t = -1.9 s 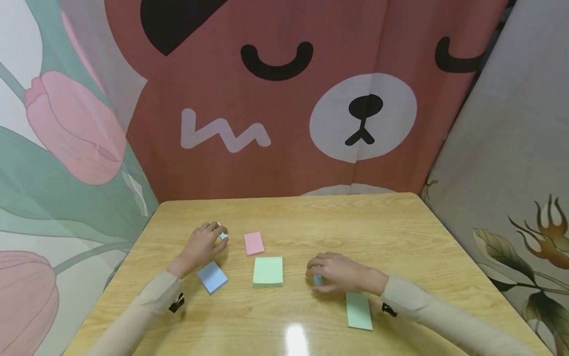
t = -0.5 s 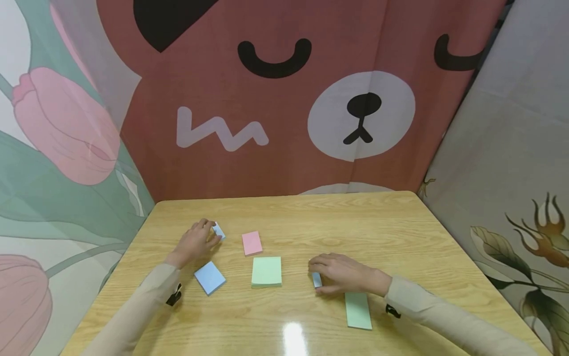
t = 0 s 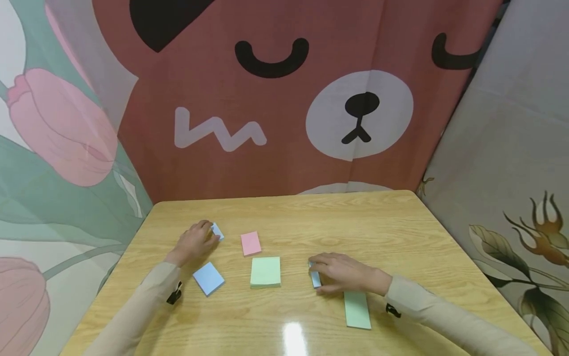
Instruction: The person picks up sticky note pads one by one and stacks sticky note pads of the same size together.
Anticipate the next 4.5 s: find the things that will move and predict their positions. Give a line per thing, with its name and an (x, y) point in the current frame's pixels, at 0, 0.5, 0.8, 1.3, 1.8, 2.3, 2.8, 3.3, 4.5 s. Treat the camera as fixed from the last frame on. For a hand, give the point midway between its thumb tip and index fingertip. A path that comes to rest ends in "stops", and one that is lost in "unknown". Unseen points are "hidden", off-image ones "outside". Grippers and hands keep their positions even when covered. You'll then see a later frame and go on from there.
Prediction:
narrow light blue sticky note pad: (315, 275) (315, 275) (315, 275) (315, 275) (315, 275) (315, 275) (315, 274) (314, 273) (302, 273)
right hand: (315, 281) (316, 281) (315, 280) (314, 280) (314, 281) (313, 281) (313, 284) (312, 282) (299, 280)

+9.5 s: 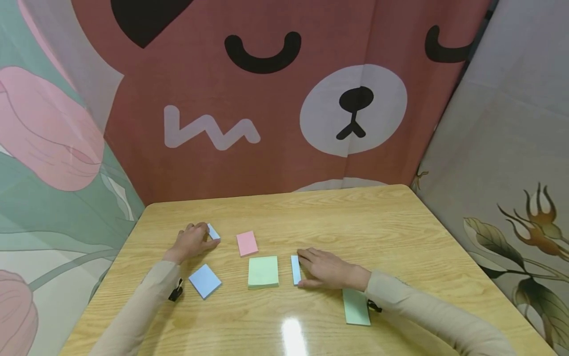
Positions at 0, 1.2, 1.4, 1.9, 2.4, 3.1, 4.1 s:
left hand: (216, 239) (220, 237) (219, 237) (219, 238) (217, 237) (220, 236) (231, 236)

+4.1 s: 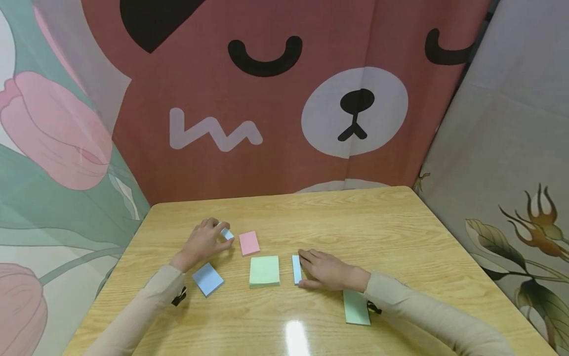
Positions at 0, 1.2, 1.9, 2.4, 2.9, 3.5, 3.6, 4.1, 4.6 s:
narrow light blue sticky note pad: (226, 233) (238, 235) (249, 236) (253, 238) (259, 240) (268, 242) (269, 243) (276, 250) (281, 251)
left hand: (233, 235) (245, 237) (256, 239) (260, 240) (267, 243) (275, 246) (277, 246) (284, 253) (290, 255)

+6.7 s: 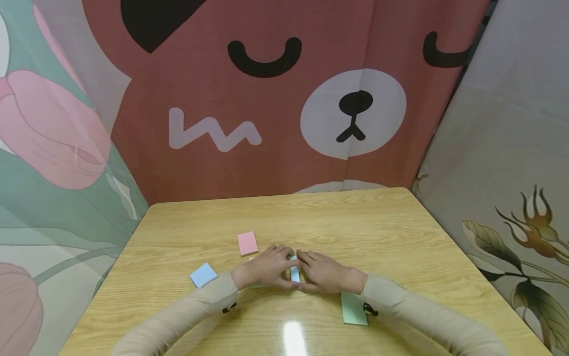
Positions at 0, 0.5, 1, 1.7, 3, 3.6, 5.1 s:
left hand: (304, 276) (304, 276) (303, 275) (302, 275) (297, 266) (291, 260) (267, 245)
right hand: (298, 273) (298, 273) (300, 275) (298, 273) (304, 270) (309, 273) (335, 286)

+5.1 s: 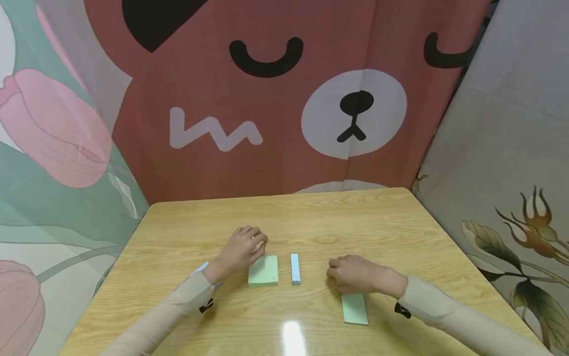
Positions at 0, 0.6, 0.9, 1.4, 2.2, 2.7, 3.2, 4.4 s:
left hand: (267, 245) (260, 242) (257, 242) (254, 241) (254, 243) (252, 245) (251, 246) (247, 254)
right hand: (336, 286) (343, 295) (347, 301) (348, 309) stops

